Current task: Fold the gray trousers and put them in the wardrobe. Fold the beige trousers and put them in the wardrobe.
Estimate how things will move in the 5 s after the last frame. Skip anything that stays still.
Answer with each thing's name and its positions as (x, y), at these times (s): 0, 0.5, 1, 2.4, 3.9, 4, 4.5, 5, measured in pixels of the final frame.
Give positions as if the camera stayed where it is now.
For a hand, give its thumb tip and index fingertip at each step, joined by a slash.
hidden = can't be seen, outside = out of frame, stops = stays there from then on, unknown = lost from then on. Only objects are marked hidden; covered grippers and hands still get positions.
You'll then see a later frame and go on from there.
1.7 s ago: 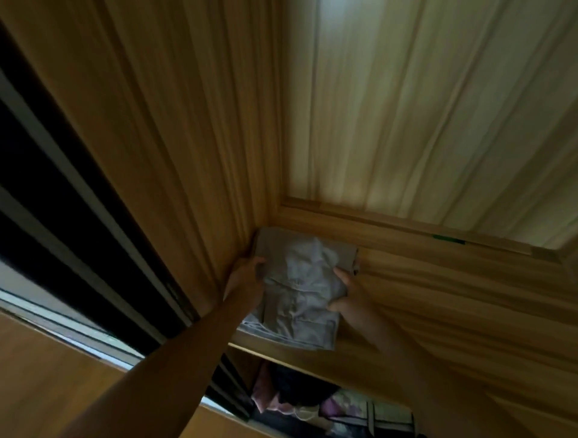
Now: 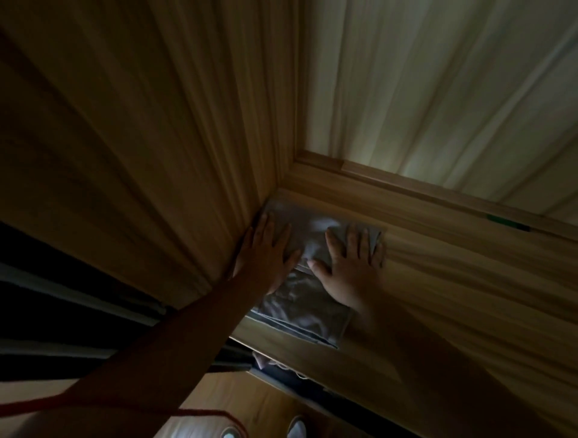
gray trousers: (303, 273) (304, 272) (277, 316) hidden hidden hidden hidden hidden
left hand: (298, 251)/(286, 221) (283, 282)/(271, 251) (174, 397)/(191, 377) unknown
right hand: (311, 257)/(330, 230) (297, 296)/(313, 261) (165, 392)/(186, 385) unknown

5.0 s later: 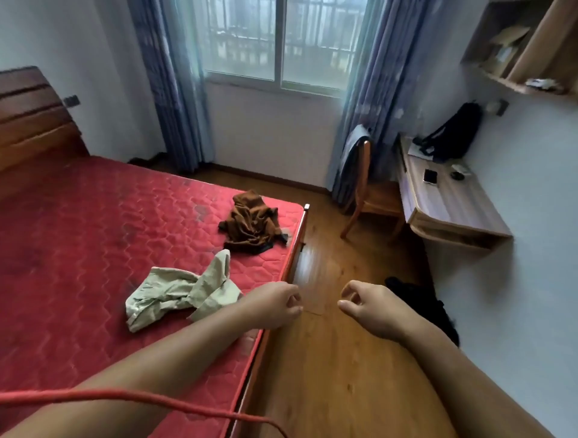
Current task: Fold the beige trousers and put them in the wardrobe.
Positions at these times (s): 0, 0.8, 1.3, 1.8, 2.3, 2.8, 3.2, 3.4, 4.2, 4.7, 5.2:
beige trousers: (188, 291) (188, 291) (188, 291) (188, 291) (201, 293) (184, 280) (173, 227) (165, 210) (102, 199) (148, 221) (125, 200)
left hand: (302, 307)/(299, 301) (223, 278)/(217, 276) (199, 255)/(195, 253) (202, 284)/(198, 285) (218, 311)/(218, 309) (183, 266)/(181, 270) (146, 190)/(142, 179) (130, 144)/(120, 146) (61, 121)/outside (84, 151)/(122, 160) (49, 141)/(67, 134)
right hand: (336, 299)/(339, 295) (254, 254)/(250, 252) (223, 239)/(221, 239) (225, 264)/(215, 267) (224, 281)/(223, 290) (185, 251)/(187, 252) (126, 170)/(136, 169) (124, 126)/(129, 134) (100, 140)/(90, 137) (79, 98)/(72, 127) (154, 140)/(143, 145)

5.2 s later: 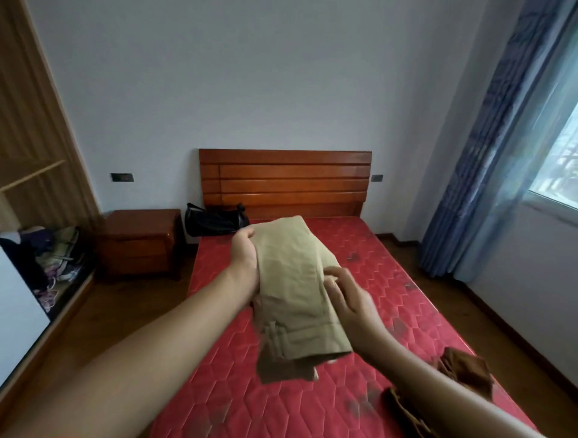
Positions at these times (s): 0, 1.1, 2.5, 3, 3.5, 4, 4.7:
beige trousers: (294, 294) (276, 339) (224, 274) (223, 279) (266, 292) (270, 314) (270, 340)
left hand: (262, 229)/(275, 230) (294, 234)/(286, 176) (229, 129)/(217, 132) (118, 172)/(137, 174) (172, 234)/(170, 229) (264, 238)/(262, 248) (260, 279)/(268, 269)
right hand: (325, 278)/(319, 272) (284, 212)/(284, 227) (297, 324)/(290, 299) (314, 198)/(321, 211) (339, 190)/(335, 201) (287, 253)/(286, 259) (299, 252)/(302, 261)

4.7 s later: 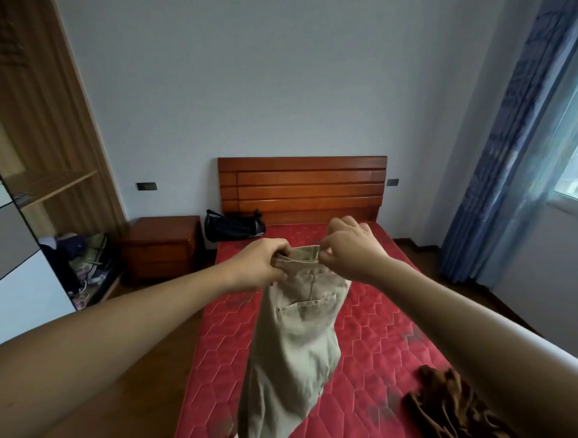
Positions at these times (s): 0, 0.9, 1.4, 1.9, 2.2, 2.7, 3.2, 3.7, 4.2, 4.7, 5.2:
beige trousers: (293, 336) (282, 328) (302, 314) (294, 310) (302, 304) (285, 294) (321, 297) (328, 279) (311, 267) (308, 271) (302, 284)
left hand: (285, 275)/(291, 267) (263, 262)/(269, 254) (261, 237)/(258, 229) (270, 233)/(261, 227) (271, 206)/(264, 197) (257, 182)/(262, 160) (327, 214)/(316, 198) (350, 173)/(337, 169) (345, 167)/(324, 162) (322, 160)/(331, 155) (353, 165)/(349, 157)
right hand: (320, 251)/(322, 260) (318, 267)/(327, 274) (327, 222)/(330, 216) (337, 231)/(341, 237) (348, 213)/(346, 224) (336, 213)/(350, 191) (324, 202)/(347, 175) (384, 288)/(386, 293) (377, 257)/(364, 258) (372, 258)/(372, 260) (371, 276)/(372, 273)

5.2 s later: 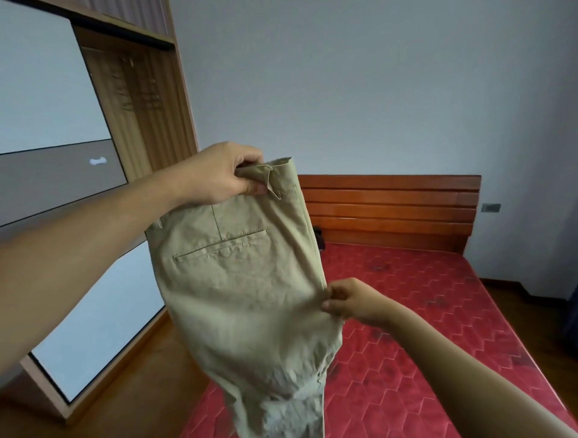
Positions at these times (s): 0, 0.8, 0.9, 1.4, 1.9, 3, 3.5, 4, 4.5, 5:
beige trousers: (253, 303) (306, 319) (303, 317) (277, 324) (275, 390) (293, 399) (285, 421) (281, 435) (280, 429) (290, 373)
left hand: (267, 192)/(252, 185) (235, 252)/(236, 228) (230, 239)/(236, 219) (227, 226)/(241, 221) (255, 324)/(254, 314) outside outside outside outside (258, 372)/(261, 369)
right hand: (324, 311)/(330, 308) (320, 239)/(315, 230) (325, 234)/(319, 223) (310, 252)/(309, 246) (321, 339)/(322, 338) outside outside outside outside (312, 387)/(311, 396)

